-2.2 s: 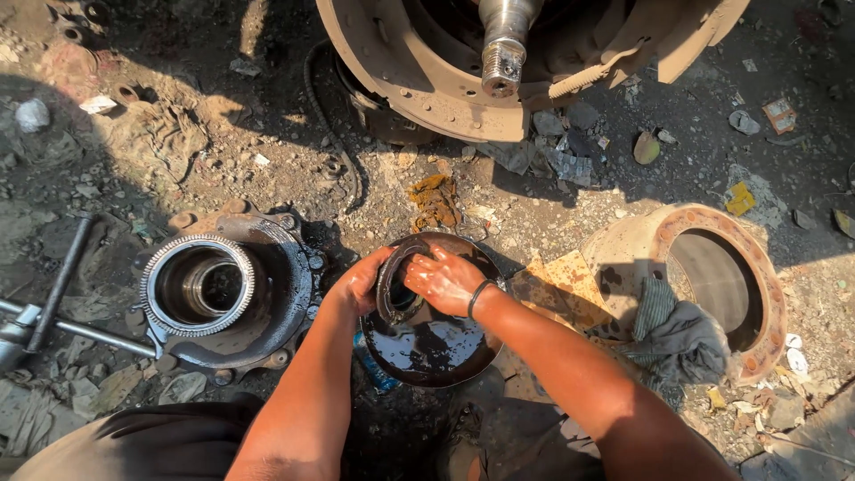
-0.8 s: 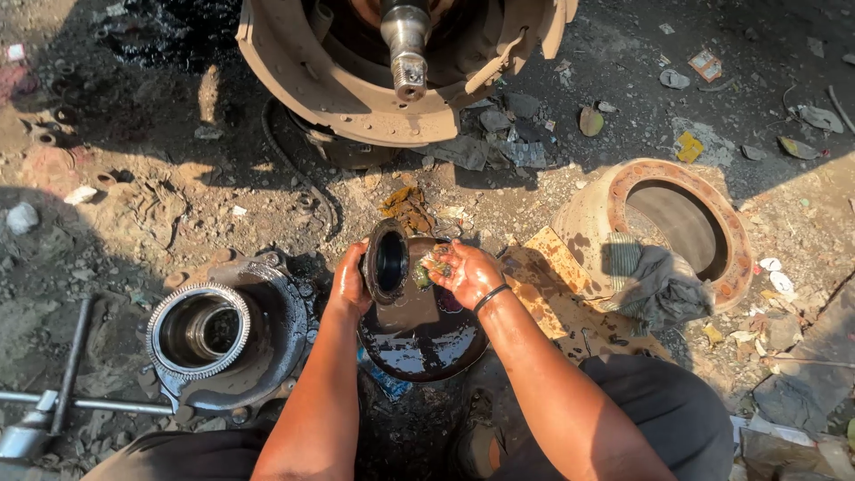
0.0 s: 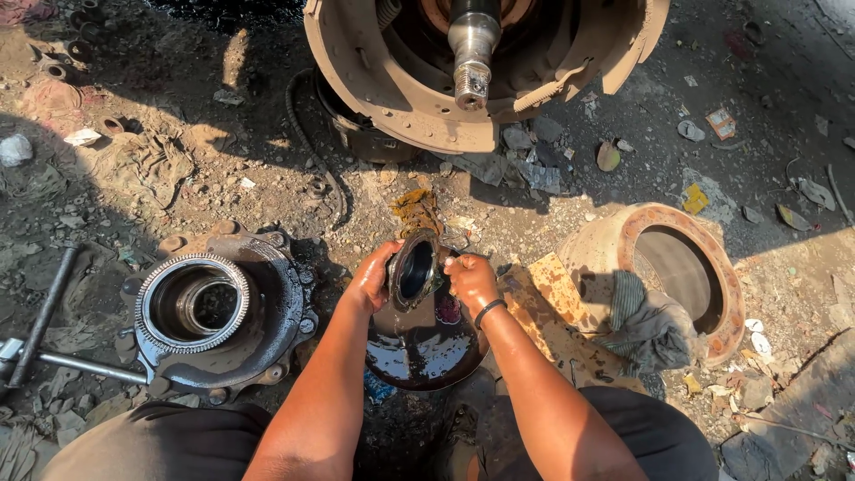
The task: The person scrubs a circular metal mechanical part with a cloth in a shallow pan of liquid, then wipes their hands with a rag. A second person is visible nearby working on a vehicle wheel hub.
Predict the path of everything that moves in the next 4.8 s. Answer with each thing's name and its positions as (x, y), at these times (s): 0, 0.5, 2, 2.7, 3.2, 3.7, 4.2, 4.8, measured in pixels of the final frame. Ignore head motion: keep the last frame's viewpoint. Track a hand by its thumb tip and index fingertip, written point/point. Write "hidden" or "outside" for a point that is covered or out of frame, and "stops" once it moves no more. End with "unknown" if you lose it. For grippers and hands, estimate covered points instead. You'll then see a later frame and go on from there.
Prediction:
round metal hub cap: (414, 270) (430, 269) (391, 278) (386, 281) (382, 279) (372, 286) (379, 294) (390, 290)
small red-purple cloth: (448, 310) (448, 310) (448, 310) (448, 310) (436, 319) (425, 328) (416, 309) (397, 300)
left hand: (399, 241)/(409, 247) (430, 242)/(428, 231) (389, 259)/(383, 254) (381, 259)/(380, 258) (359, 259)/(376, 268) (350, 263)/(370, 270) (358, 273)/(375, 278) (374, 267)/(387, 265)
right hand: (447, 261)/(447, 271) (424, 285)/(418, 297) (451, 245)/(456, 245) (448, 227)/(447, 231) (437, 295)/(447, 287) (428, 328)/(433, 331) (414, 312)/(414, 302) (406, 299)/(408, 295)

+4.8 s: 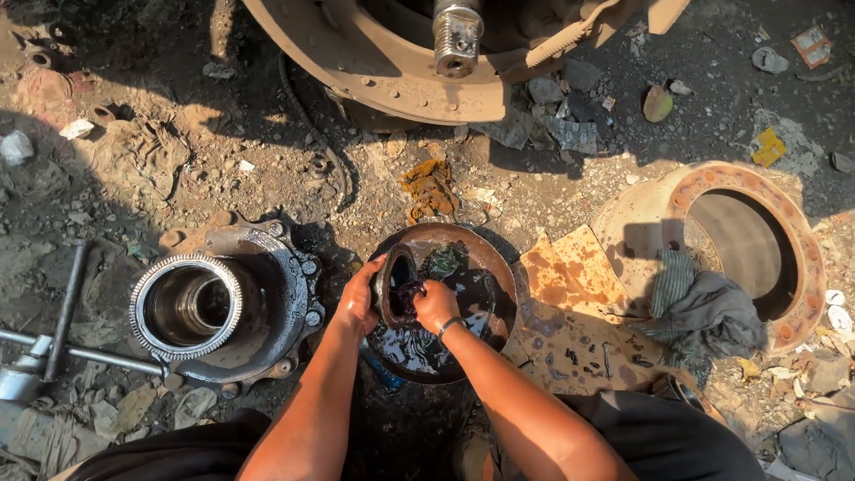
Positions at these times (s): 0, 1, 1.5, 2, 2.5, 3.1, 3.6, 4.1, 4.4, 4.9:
round metal hub cap: (397, 286) (375, 285) (375, 291) (377, 292) (390, 299) (394, 293) (399, 293) (406, 291) stops
small red-purple cloth: (409, 293) (425, 315) (417, 308) (409, 299) (400, 290) (410, 283) (400, 306) (411, 283) (411, 287) (411, 294)
left hand: (378, 261)/(393, 256) (349, 266)/(369, 265) (350, 272)/(370, 275) (352, 274)/(372, 278) (374, 278)/(392, 280) (384, 269)/(392, 280) (386, 270)/(399, 280) (391, 269)/(406, 279) (388, 264)/(395, 275) (389, 264)/(398, 274)
right hand: (419, 291)/(422, 285) (434, 308)/(446, 313) (427, 342)/(428, 315) (435, 342)/(436, 321) (400, 282)/(404, 280) (420, 312)/(405, 289) (410, 310)/(414, 301) (408, 274)/(403, 273) (411, 314)/(401, 309) (409, 306)/(397, 279)

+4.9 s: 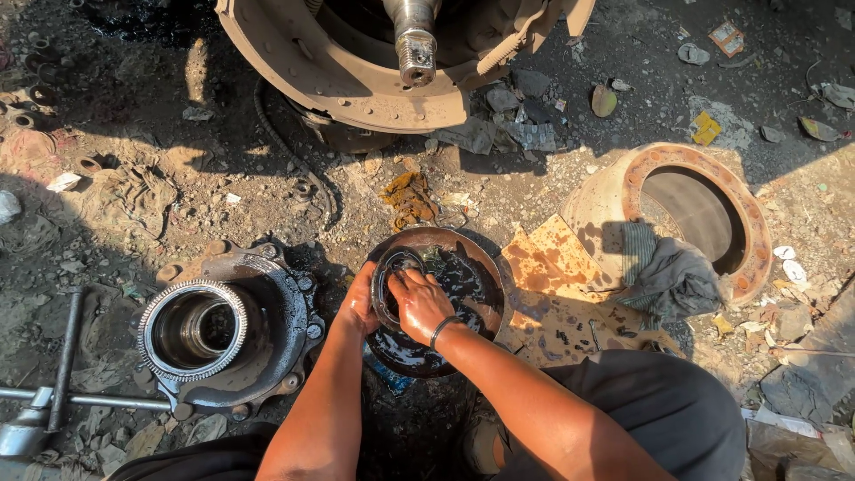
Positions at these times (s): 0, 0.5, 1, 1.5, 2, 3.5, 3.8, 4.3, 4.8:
small red-purple cloth: (404, 286) (406, 291) (404, 283) (402, 275) (399, 267) (406, 264) (404, 283) (401, 312) hidden
right hand: (406, 300)/(392, 277) (412, 271)/(412, 268) (410, 295)/(404, 291) (402, 295)/(400, 284) (415, 268)/(412, 264) (413, 277)/(423, 260) (400, 297)/(387, 284) (395, 292)/(392, 299) (399, 317)/(398, 311)

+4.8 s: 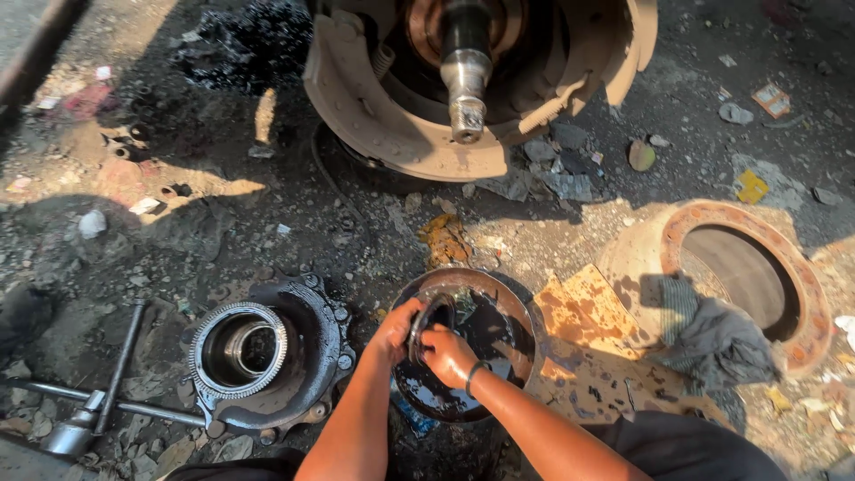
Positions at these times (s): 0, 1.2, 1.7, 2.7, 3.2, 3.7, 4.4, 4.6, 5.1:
round metal hub cap: (432, 327) (451, 311) (452, 329) (450, 316) (465, 318) (447, 322) (450, 332) (421, 330) (398, 330)
left hand: (424, 305)/(435, 315) (445, 280)/(453, 281) (448, 292)/(455, 306) (445, 286)/(450, 296) (462, 288)/(467, 301) (431, 293)/(446, 302) (434, 301)/(450, 304) (399, 303)/(414, 300) (389, 305)/(383, 310)
right hand: (427, 353)/(427, 346) (464, 296)/(458, 286) (463, 320)/(458, 303) (452, 321)/(445, 308) (475, 291)/(469, 295) (452, 357)/(449, 333) (463, 324)/(457, 330) (477, 310)/(462, 320) (451, 372)/(455, 370)

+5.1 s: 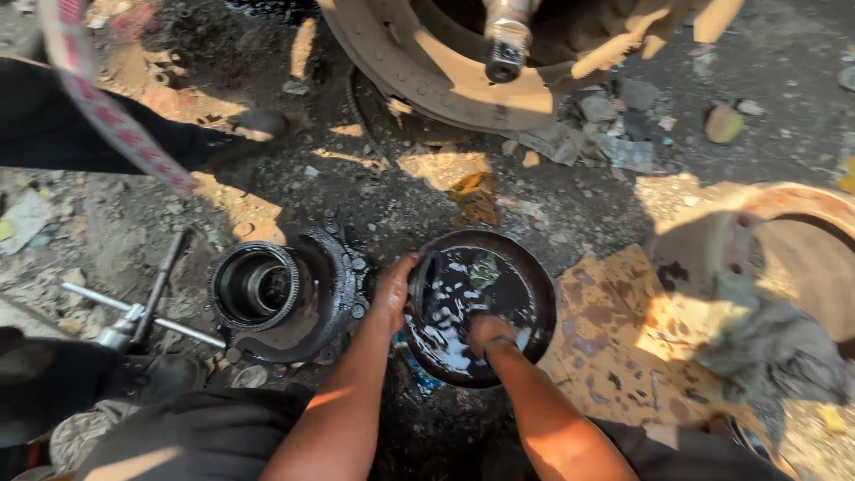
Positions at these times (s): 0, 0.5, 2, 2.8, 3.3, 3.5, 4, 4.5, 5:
left hand: (415, 257)/(411, 262) (417, 267)/(423, 271) (420, 268)/(428, 275) (417, 270)/(425, 275) stops
right hand: (477, 335)/(482, 333) (445, 342)/(450, 317) (480, 334)/(475, 321) (478, 330)/(480, 319) (481, 327)/(489, 322) (478, 334)/(477, 328) (494, 326)/(488, 315) (487, 315)/(488, 318) (474, 325)/(469, 315)

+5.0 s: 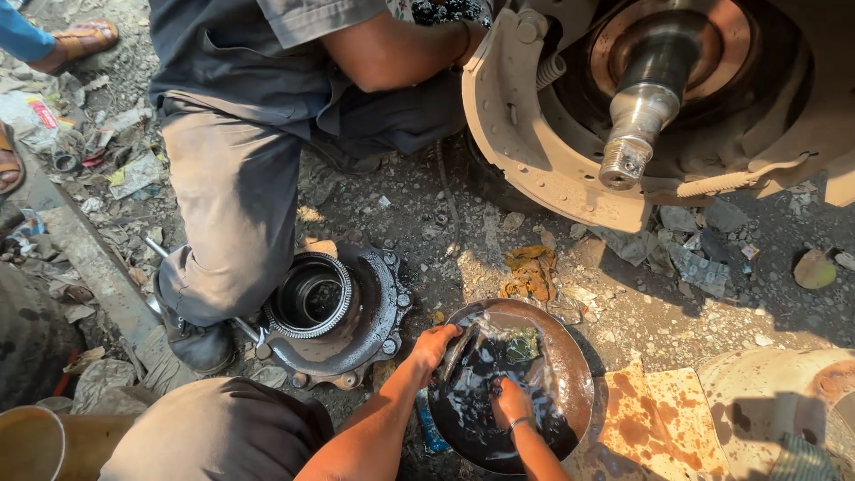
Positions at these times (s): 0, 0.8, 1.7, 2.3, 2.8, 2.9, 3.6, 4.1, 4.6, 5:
round metal hub cap: (458, 351) (465, 355) (517, 379) (521, 384) (534, 353) (535, 349) (516, 340) (518, 361) (520, 361) (523, 368)
small red-purple cloth: hidden hidden (525, 359) (535, 366) (528, 367) (525, 363) (518, 361) (540, 335) (544, 333) (537, 350)
left hand: (458, 329)/(462, 332) (453, 322)/(466, 336) (505, 344)/(526, 357) (512, 350)/(529, 363) (546, 342)/(528, 314) (551, 346)/(534, 306) (508, 329)/(517, 308) (519, 351)/(524, 321) (523, 362)/(529, 324) (526, 367)/(536, 330)
right hand: (499, 393)/(495, 381) (505, 419)/(500, 399) (528, 347)/(529, 345) (538, 360)/(536, 352) (527, 360)/(528, 338) (530, 361)/(530, 331) (536, 378)/(527, 363) (542, 357)/(541, 342) (538, 370)/(548, 334) (555, 362)/(563, 331)

